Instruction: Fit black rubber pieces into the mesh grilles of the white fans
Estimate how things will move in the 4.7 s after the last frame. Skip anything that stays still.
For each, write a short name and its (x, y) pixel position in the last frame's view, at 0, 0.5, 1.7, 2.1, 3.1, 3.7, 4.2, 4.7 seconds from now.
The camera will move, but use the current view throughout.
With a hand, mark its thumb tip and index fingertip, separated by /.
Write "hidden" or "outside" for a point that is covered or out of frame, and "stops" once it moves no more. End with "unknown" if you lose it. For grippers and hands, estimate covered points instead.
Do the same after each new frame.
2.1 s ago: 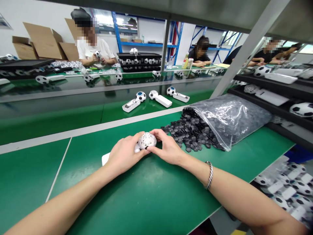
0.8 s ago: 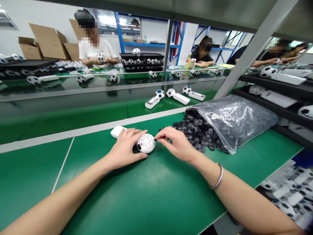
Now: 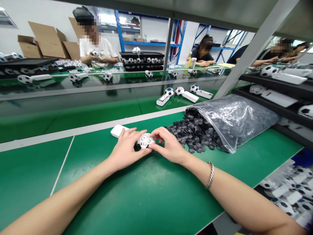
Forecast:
small black rubber piece: hidden hidden hidden hidden hidden (153, 136) (154, 137) (150, 145)
left hand: (150, 150)/(147, 132) (150, 150)/(148, 133) (150, 153)/(149, 137) (149, 150)/(148, 137) (147, 153)/(149, 134) (144, 150)/(147, 135) (143, 150)/(147, 135) (150, 153)/(149, 136)
right hand: (151, 145)/(151, 138) (154, 137)/(153, 130) (149, 147)/(149, 145) (147, 147)/(151, 139) (165, 132)/(164, 132) (156, 137)/(151, 138) (156, 138)/(152, 135) (153, 144)/(151, 146)

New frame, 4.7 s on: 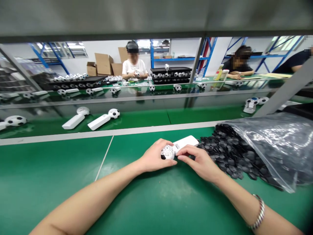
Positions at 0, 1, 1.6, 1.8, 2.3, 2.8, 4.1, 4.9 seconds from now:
white soccer-ball handheld fan: (174, 149) (174, 149) (165, 114) (153, 105) (211, 102) stops
white soccer-ball handheld fan: (77, 118) (77, 118) (77, 118) (77, 118) (111, 108) (154, 127) (172, 149) (178, 144)
left hand: (175, 163)/(175, 146) (172, 160)/(175, 149) (160, 122)/(157, 116) (153, 110)/(149, 107) (116, 119)/(110, 117) (145, 141)/(144, 129) (183, 153)/(178, 136) (175, 154)/(174, 138)
right hand: (179, 156)/(177, 157) (176, 157)/(176, 159) (183, 149)/(183, 143) (187, 150)/(182, 148) (187, 153)/(184, 148) (193, 147)/(190, 148) (185, 149)/(183, 149) (180, 154)/(178, 138)

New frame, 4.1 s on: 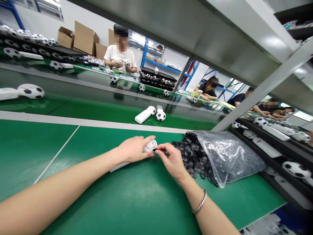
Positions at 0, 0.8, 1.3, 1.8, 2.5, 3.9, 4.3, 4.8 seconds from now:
white soccer-ball handheld fan: (147, 148) (151, 145) (157, 143) (146, 144) (143, 146) (147, 143) (147, 143) (149, 145)
left hand: (155, 154)/(154, 137) (148, 154)/(150, 139) unknown
right hand: (158, 150)/(156, 150) (152, 154)/(153, 139) (151, 154)/(152, 140) (160, 153)/(159, 149) (162, 148)/(161, 148) (152, 154)/(151, 155) (151, 152)/(155, 149) (165, 153)/(164, 153)

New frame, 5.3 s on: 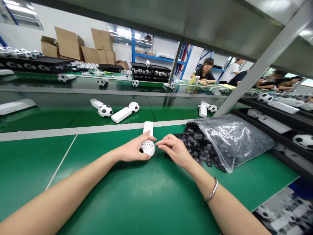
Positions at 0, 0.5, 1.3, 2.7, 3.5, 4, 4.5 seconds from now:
white soccer-ball handheld fan: (148, 143) (148, 142) (147, 139) (147, 139) (139, 142) (140, 140) (144, 140)
small black rubber piece: (156, 145) (150, 153) hidden hidden hidden hidden hidden
small black rubber piece: hidden hidden hidden (155, 145) (145, 146) (143, 146) hidden
left hand: (148, 157)/(156, 140) (150, 158)/(157, 142) (149, 154)/(152, 140) (141, 145)/(146, 137) (143, 152)/(147, 137) (144, 151)/(147, 136) (143, 149)/(148, 136)
right hand: (160, 146)/(156, 146) (155, 150)/(151, 151) (161, 157)/(162, 151) (155, 146)/(152, 141) (146, 146)/(145, 145) (144, 146)/(145, 146) (141, 148)/(145, 145)

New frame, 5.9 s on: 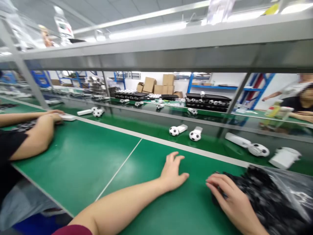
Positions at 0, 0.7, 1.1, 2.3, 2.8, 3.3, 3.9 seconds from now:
left hand: (187, 175)/(183, 157) (192, 194)/(189, 169) (189, 189)/(189, 170) (186, 191)/(189, 173) (194, 202)/(190, 174) stops
right hand: (209, 186)/(207, 184) (214, 183)/(213, 178) (212, 181)/(209, 181) (218, 181)/(217, 176) unknown

